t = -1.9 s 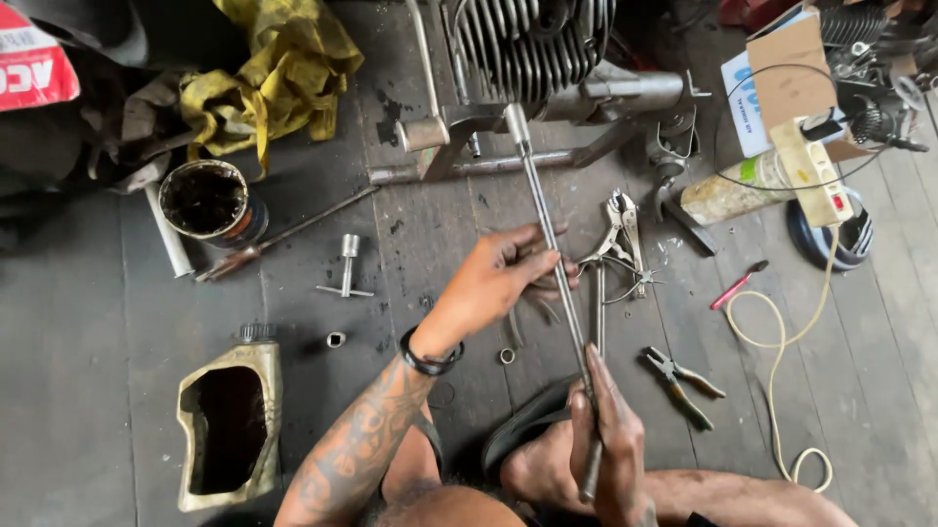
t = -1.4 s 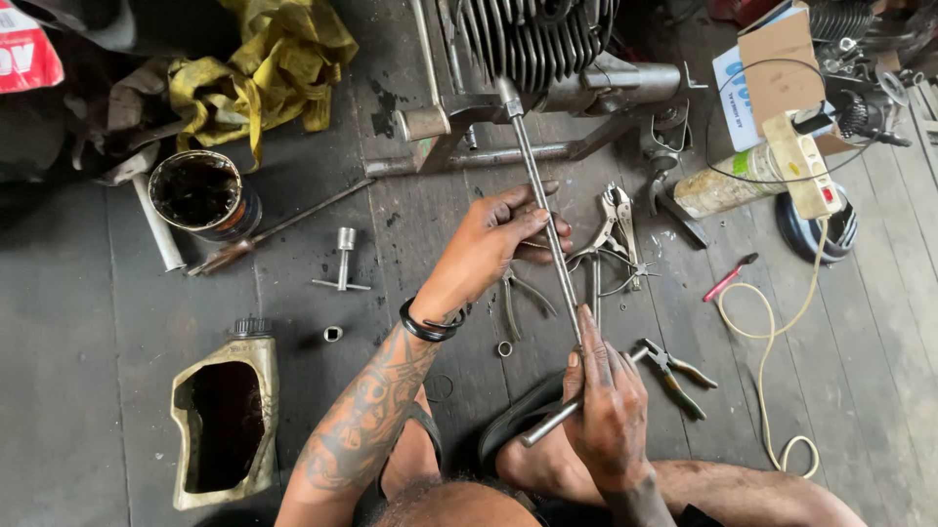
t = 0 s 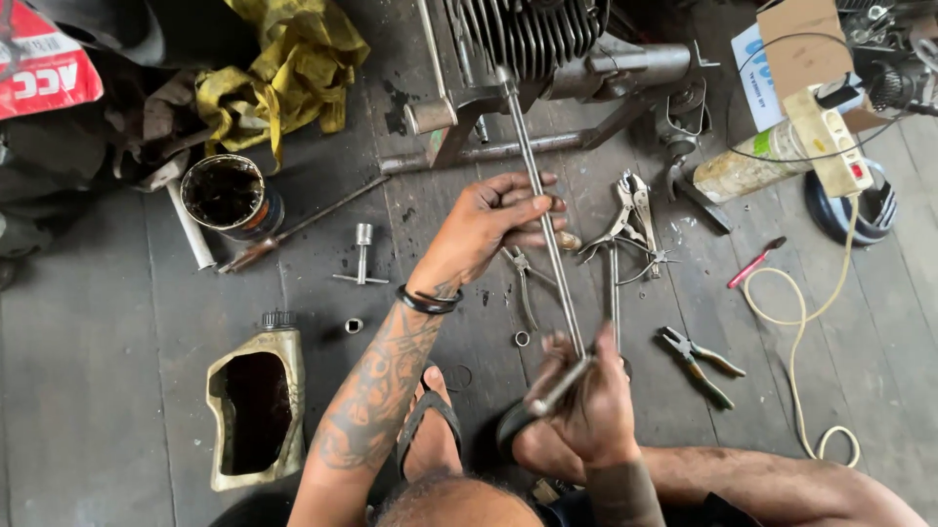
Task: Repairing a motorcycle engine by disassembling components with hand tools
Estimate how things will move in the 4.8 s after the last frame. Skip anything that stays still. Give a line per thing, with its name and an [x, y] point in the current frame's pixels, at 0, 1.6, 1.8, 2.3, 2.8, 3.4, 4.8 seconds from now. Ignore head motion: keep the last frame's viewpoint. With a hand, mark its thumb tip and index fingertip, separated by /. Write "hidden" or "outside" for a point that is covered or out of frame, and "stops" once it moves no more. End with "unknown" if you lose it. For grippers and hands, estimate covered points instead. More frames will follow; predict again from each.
left hand: [538, 204]/[551, 185] [527, 211]/[529, 185] [533, 207]/[540, 185] [529, 212]/[536, 183] [534, 216]/[543, 184] [529, 221]/[538, 188] [528, 228]/[543, 221]
right hand: [613, 339]/[563, 342] [562, 391]/[586, 364] [617, 338]/[545, 326] [525, 371]/[603, 358] [564, 384]/[610, 350] [545, 377]/[615, 348] [557, 368]/[623, 347]

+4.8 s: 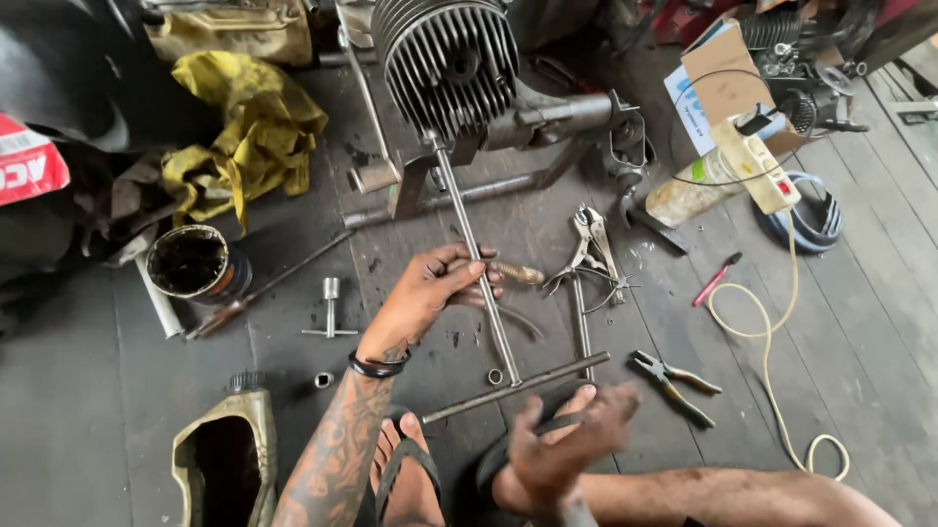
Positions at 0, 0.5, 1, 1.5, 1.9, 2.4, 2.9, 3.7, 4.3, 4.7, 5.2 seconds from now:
long T-handle socket wrench: [478, 266] [483, 244] [482, 268] [474, 267] [473, 269] [477, 267] [466, 267] [462, 268] [460, 271] [466, 265] [472, 257]
left hand: [477, 268]/[494, 259] [482, 264]/[497, 247] [479, 278]/[495, 253] [474, 288]/[489, 253] [474, 291]/[487, 254] [461, 316]/[488, 297] [448, 406]/[468, 399] [425, 427]/[432, 404] [415, 340]/[426, 323] [453, 267]/[465, 256] [460, 265]/[475, 247]
right hand: [514, 398]/[569, 371] [560, 363]/[520, 337] [469, 390]/[528, 326] [541, 386]/[494, 356] [472, 371]/[511, 327] [542, 365]/[483, 337] [522, 395]/[533, 342] [517, 366]/[511, 370] [510, 360]/[478, 326] [488, 391]/[536, 352] [541, 366]/[501, 349]

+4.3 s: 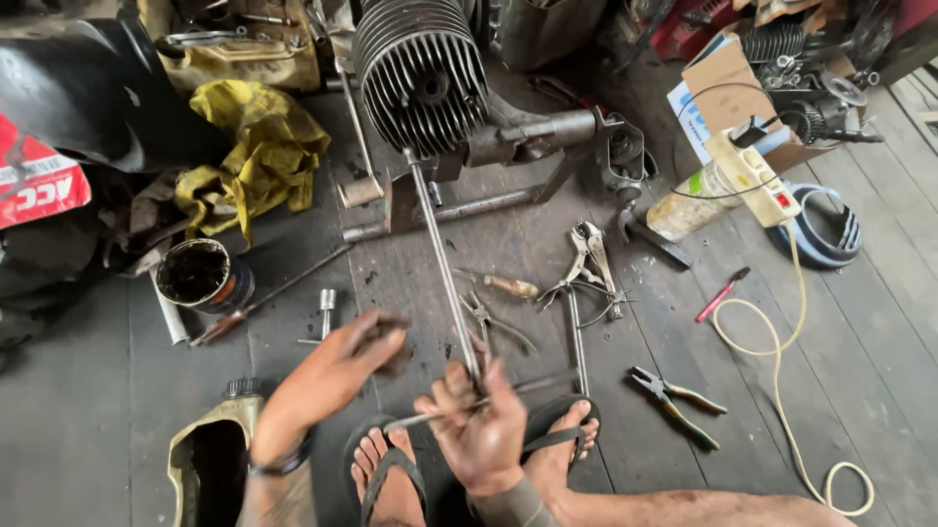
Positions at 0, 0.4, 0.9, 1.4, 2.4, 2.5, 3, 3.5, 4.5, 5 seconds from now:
long T-handle socket wrench: [446, 274] [454, 268] [460, 261] [451, 264] stops
left hand: [399, 340]/[414, 324] [440, 270]/[455, 260] [449, 269]/[465, 251] [442, 269]/[460, 252] [438, 275]/[456, 254] [441, 277]/[459, 256] [440, 273]/[460, 254] [446, 277]/[462, 254] [444, 286]/[460, 256] [444, 279]/[460, 248]
right hand: [493, 361]/[464, 327] [476, 392]/[521, 353] [529, 368]/[490, 351] [508, 352]/[458, 343] [472, 416]/[535, 387] [445, 401]/[495, 353] [463, 381]/[473, 347] [463, 434]/[513, 383] [464, 429]/[503, 399] [524, 363]/[475, 339]

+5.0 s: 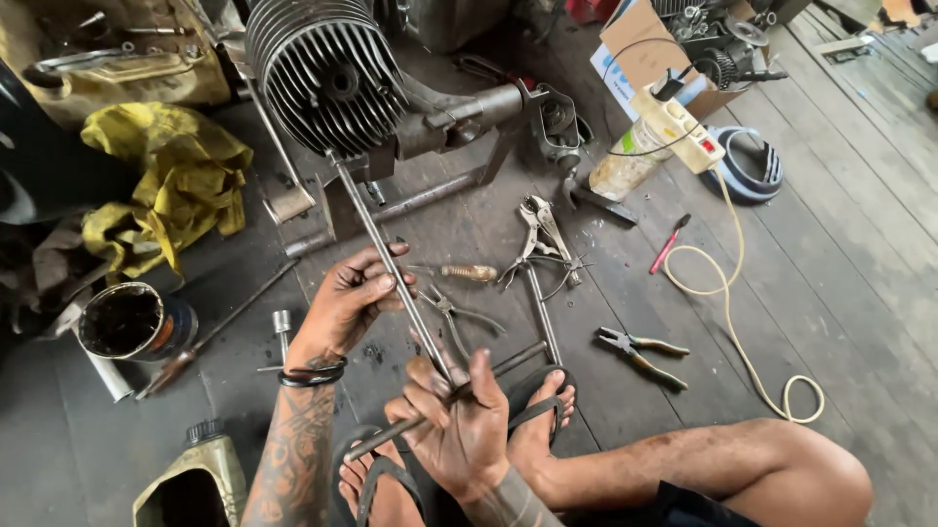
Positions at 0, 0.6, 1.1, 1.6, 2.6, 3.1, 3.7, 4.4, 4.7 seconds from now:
left hand: [389, 284]/[402, 249] [387, 282]/[398, 249] [389, 286]/[400, 252] [392, 286]/[405, 253] [395, 291]/[410, 258] [393, 291]/[410, 263] [394, 292]/[407, 266] stops
right hand: [479, 354]/[427, 339] [402, 389]/[425, 337] [425, 407]/[450, 375] [462, 355]/[431, 330] [458, 409]/[489, 386] [421, 375]/[423, 339] [466, 382]/[434, 358] [404, 379]/[412, 334] [425, 376]/[426, 340]

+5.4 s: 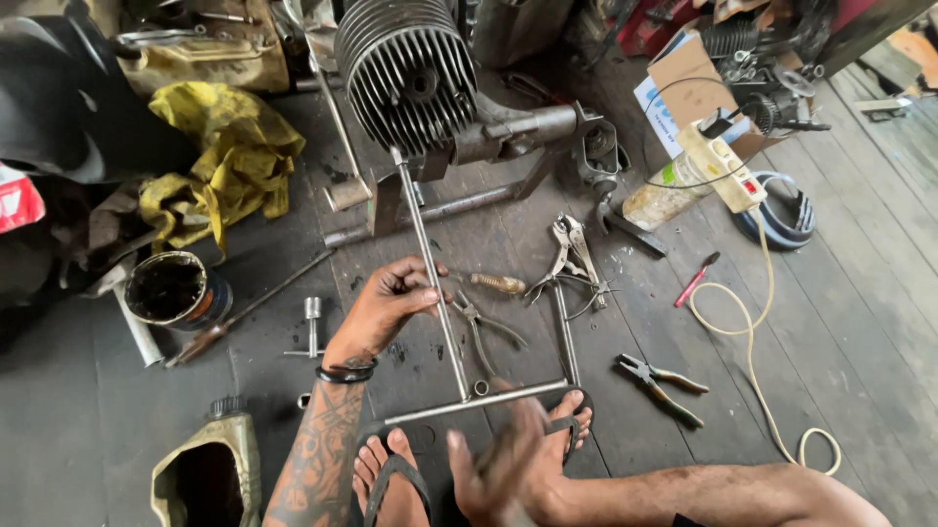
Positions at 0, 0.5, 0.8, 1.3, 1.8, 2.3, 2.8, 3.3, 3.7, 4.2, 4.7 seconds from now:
long T-handle socket wrench: [432, 275] [435, 273] [433, 273] [436, 273] [436, 275] [444, 282] [541, 333] [534, 311] [537, 304] stops
left hand: [436, 296]/[444, 271] [439, 288]/[443, 266] [438, 289]/[439, 271] [440, 289]/[437, 266] [441, 290]/[437, 270] [453, 306]/[447, 295] [489, 368]/[484, 369] [367, 359]/[369, 359] [318, 400]/[319, 393] [318, 402]/[315, 395] [325, 417]/[315, 409]
right hand: [471, 429]/[522, 408] [438, 360]/[457, 326] [447, 362]/[456, 334] [445, 369]/[458, 338] [447, 372]/[460, 341] [463, 394]/[471, 363] [570, 378]/[567, 350] [574, 365]/[569, 343] [578, 367]/[581, 345] [579, 369]/[581, 342] [581, 370]/[576, 339]

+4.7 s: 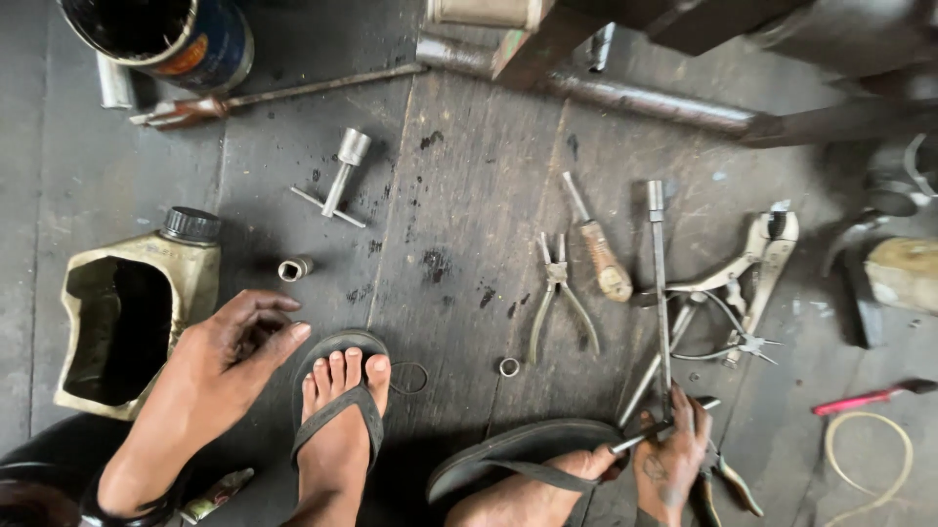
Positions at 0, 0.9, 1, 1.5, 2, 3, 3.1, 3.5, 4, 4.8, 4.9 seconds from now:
long T-handle socket wrench: [661, 305] [647, 253] stops
cut-open plastic oil jug: [135, 315] [135, 315] [135, 315] [135, 315] [134, 315] [164, 311] [160, 312] [167, 315] [216, 294] [265, 270] [276, 271]
left hand: [297, 341]/[294, 313] [154, 404]/[130, 384] [193, 408]/[175, 379] [192, 399]/[176, 372] [205, 395]/[131, 360] [270, 411]/[203, 367] [276, 414]/[222, 363] [224, 412]/[195, 372] [224, 410]/[214, 362] [269, 411]/[266, 360] [284, 406]/[281, 357]

